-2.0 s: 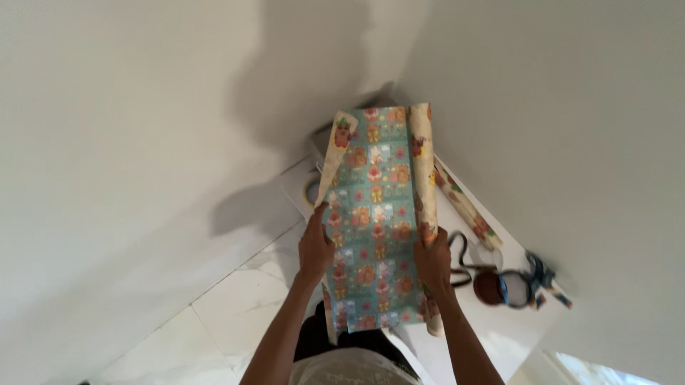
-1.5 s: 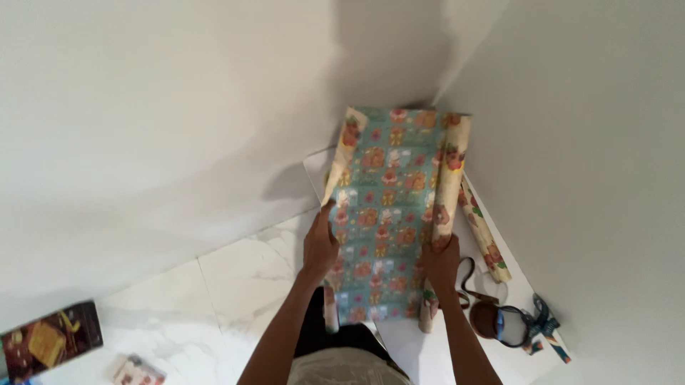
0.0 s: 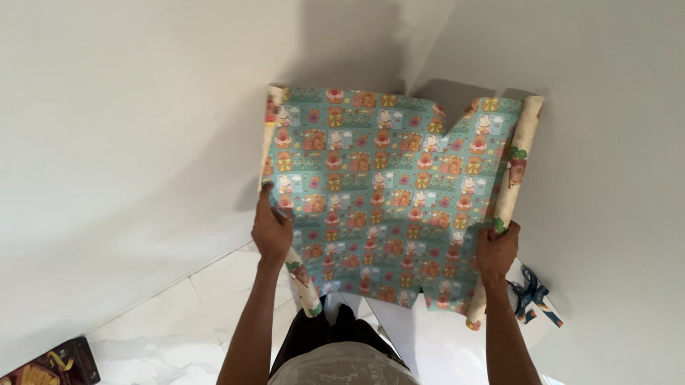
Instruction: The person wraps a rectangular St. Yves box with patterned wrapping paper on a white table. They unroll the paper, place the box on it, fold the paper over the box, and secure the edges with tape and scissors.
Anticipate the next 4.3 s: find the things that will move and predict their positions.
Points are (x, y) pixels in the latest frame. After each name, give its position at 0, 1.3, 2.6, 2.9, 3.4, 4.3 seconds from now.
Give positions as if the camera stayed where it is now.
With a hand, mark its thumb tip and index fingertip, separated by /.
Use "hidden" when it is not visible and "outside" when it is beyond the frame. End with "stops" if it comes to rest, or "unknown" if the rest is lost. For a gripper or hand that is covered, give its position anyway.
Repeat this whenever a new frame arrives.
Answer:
teal and cream patterned wrapping paper: (391, 198) (404, 179) (407, 192) (416, 203) (399, 191) (391, 192)
left hand: (286, 214)/(268, 185) (346, 160)/(351, 129) (376, 157)/(388, 135) (380, 149)/(392, 129) (376, 112)/(388, 94) (366, 134)/(378, 108)
right hand: (485, 229)/(502, 225) (444, 219)/(463, 209) (428, 241)/(436, 243) (436, 251)/(454, 260) (421, 249)/(433, 252) (424, 223)/(446, 216)

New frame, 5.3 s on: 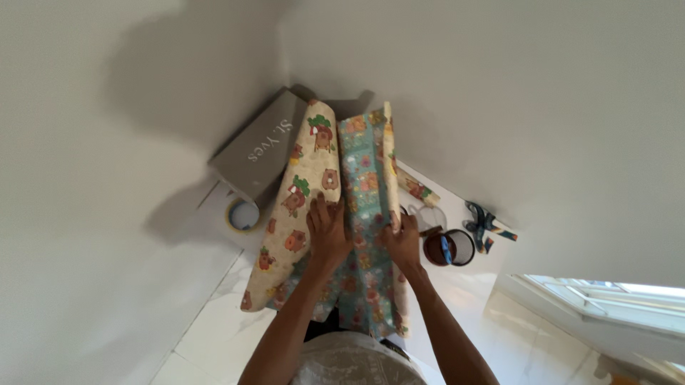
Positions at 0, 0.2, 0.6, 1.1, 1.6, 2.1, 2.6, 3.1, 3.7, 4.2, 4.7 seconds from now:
teal and cream patterned wrapping paper: (348, 214) (327, 212) (336, 211) (355, 228) (358, 224) (358, 240) (349, 239) (364, 241) (365, 254) (368, 264) (375, 260)
mesh pen holder with blue scissors: (448, 247) (448, 247) (448, 247) (448, 247) (448, 247) (420, 241) (416, 255) (411, 260) (421, 257) (407, 261) (411, 276)
left hand: (346, 228)/(339, 199) (352, 213)/(331, 195) (353, 220)/(337, 204) (332, 254)/(320, 223) (367, 247)/(365, 226) (364, 270)/(369, 252) (373, 273)/(363, 252) (379, 269)/(367, 247) (378, 288)/(387, 265) (404, 318)/(402, 289) (381, 294)/(379, 276)
right hand: (388, 226)/(389, 221) (362, 233)/(364, 223) (345, 241)/(352, 217) (380, 236)/(393, 213) (380, 244)/(399, 229) (405, 250)/(417, 223) (410, 272)/(422, 234) (409, 276)/(429, 239) (417, 272)/(442, 238) (400, 278)/(424, 243) (401, 294)/(419, 257)

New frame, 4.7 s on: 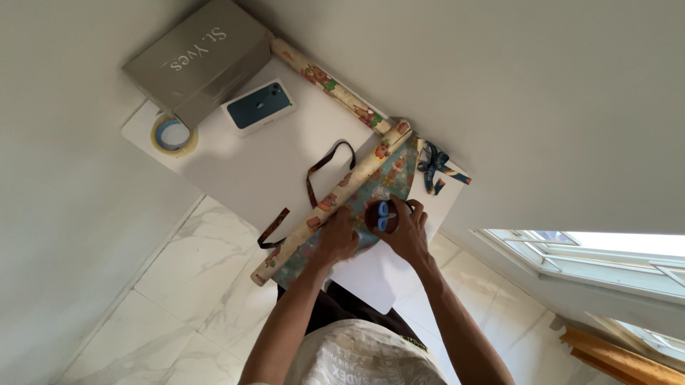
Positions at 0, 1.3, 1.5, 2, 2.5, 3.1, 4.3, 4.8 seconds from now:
teal and cream patterned wrapping paper: (348, 203) (332, 199) (326, 197) (317, 184) (316, 158) (311, 143) (310, 153) (308, 165)
iPhone box: (259, 106) (259, 106) (259, 106) (259, 106) (259, 106) (252, 78) (236, 64) (259, 105)
mesh pen holder with blue scissors: (384, 217) (396, 232) (395, 229) (391, 216) (385, 201) stops
left hand: (354, 236)/(352, 218) (281, 183)/(272, 156) (278, 179)/(264, 156) (254, 158)/(240, 137) (261, 141)/(251, 123) (239, 114)/(245, 90) (235, 96)/(227, 62) (260, 136)/(253, 97)
right hand: (375, 234)/(393, 198) (363, 244)/(394, 213) (365, 240)/(397, 210) (349, 219)/(376, 189) (267, 162)/(277, 149) (255, 130)/(258, 127) (252, 134)/(268, 131) (222, 168)/(230, 155)

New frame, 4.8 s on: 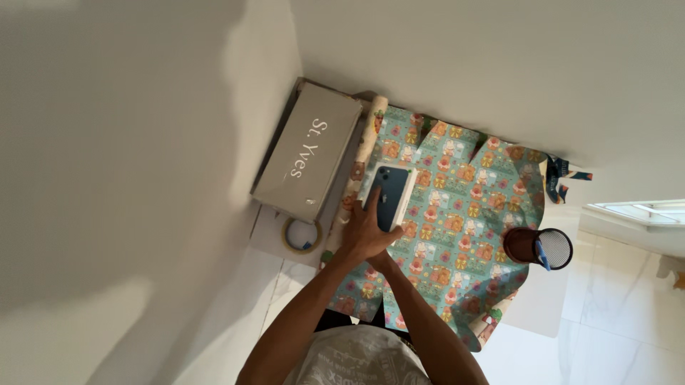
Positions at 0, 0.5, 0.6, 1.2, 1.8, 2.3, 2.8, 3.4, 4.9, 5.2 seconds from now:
teal and cream patterned wrapping paper: (437, 222) (432, 218) (433, 219) (412, 228) stops
gray St. Yves box: (308, 150) (308, 150) (308, 150) (308, 150) (308, 150) (304, 154) (303, 160) (332, 169) (384, 225) (387, 223)
iPhone box: (391, 199) (375, 197) (370, 197) (365, 203) (362, 214) (339, 223) stops
left hand: (401, 231)/(374, 184) (392, 225)/(366, 186) (387, 226)/(363, 187) (375, 231)/(352, 198) (354, 225)/(332, 201) (278, 212)/(239, 212) (273, 213)/(247, 214) (258, 236)/(263, 221) (366, 257)/(355, 238) (366, 254)/(353, 235)
right hand: (348, 244)/(349, 227) (360, 248)/(356, 233) (369, 245)/(364, 237) (380, 242)/(378, 230) (373, 223)/(377, 211) (317, 196)/(325, 181) (293, 204)/(314, 183) (331, 225)/(348, 203) (406, 269)/(417, 245) (404, 270)/(414, 244)

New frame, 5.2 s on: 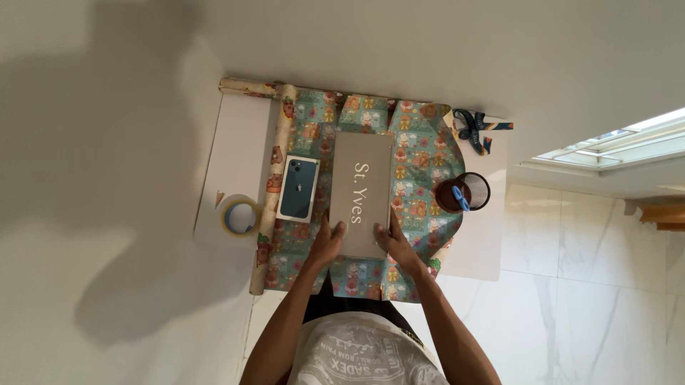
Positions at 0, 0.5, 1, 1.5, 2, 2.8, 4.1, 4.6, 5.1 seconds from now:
teal and cream patterned wrapping paper: (359, 195) (359, 195) (359, 195) (383, 209) (387, 214) (374, 221) (355, 251) (355, 239) (354, 234)
gray St. Yves box: (361, 195) (360, 192) (361, 211) stops
mesh pen holder with blue scissors: (462, 194) (462, 194) (462, 194) (510, 200) (527, 228) (514, 238) (468, 230) (486, 216) (486, 216)
left hand: (343, 222)/(328, 208) (345, 220)/(326, 200) (406, 231)/(413, 203) (465, 252)/(449, 223) (484, 270)/(466, 249) (462, 273)/(456, 268) (402, 302)/(400, 303) (437, 304)/(431, 291) (427, 300)/(424, 289)
right hand: (378, 226)/(385, 203) (383, 224)/(394, 210) (471, 226)/(499, 218) (479, 219)/(498, 182) (508, 244)/(506, 207) (509, 253)/(519, 215) (473, 261)/(471, 225) (436, 243)/(455, 202) (432, 229)/(445, 194)

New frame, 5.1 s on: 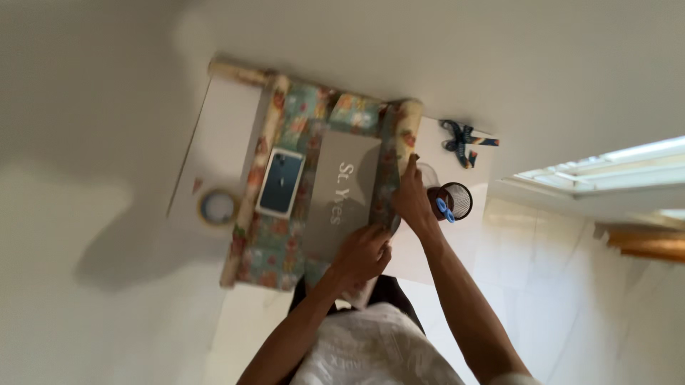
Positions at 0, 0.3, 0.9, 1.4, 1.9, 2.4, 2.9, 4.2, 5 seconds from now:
teal and cream patterned wrapping paper: (326, 190) (330, 186) (345, 184) (351, 182) (351, 180) (351, 177) stops
gray St. Yves box: (342, 194) (342, 187) (352, 180) (349, 175) (351, 175) (354, 173) (355, 166) (361, 169) (360, 152)
left hand: (386, 248)/(386, 240) (363, 224)/(369, 203) (383, 231)/(366, 183) (379, 230)/(361, 180) (382, 226)/(362, 180) (387, 228)/(362, 179) (385, 216)/(362, 168) (375, 209)/(365, 174) (370, 177)/(370, 179)
right hand: (401, 189)/(415, 156) (400, 184)/(405, 174) (439, 176)/(437, 181) (446, 173)/(440, 180) (441, 170)/(434, 179) (437, 166)/(430, 178) (433, 164)/(425, 175) (432, 169)/(425, 176) (375, 171)/(380, 166)

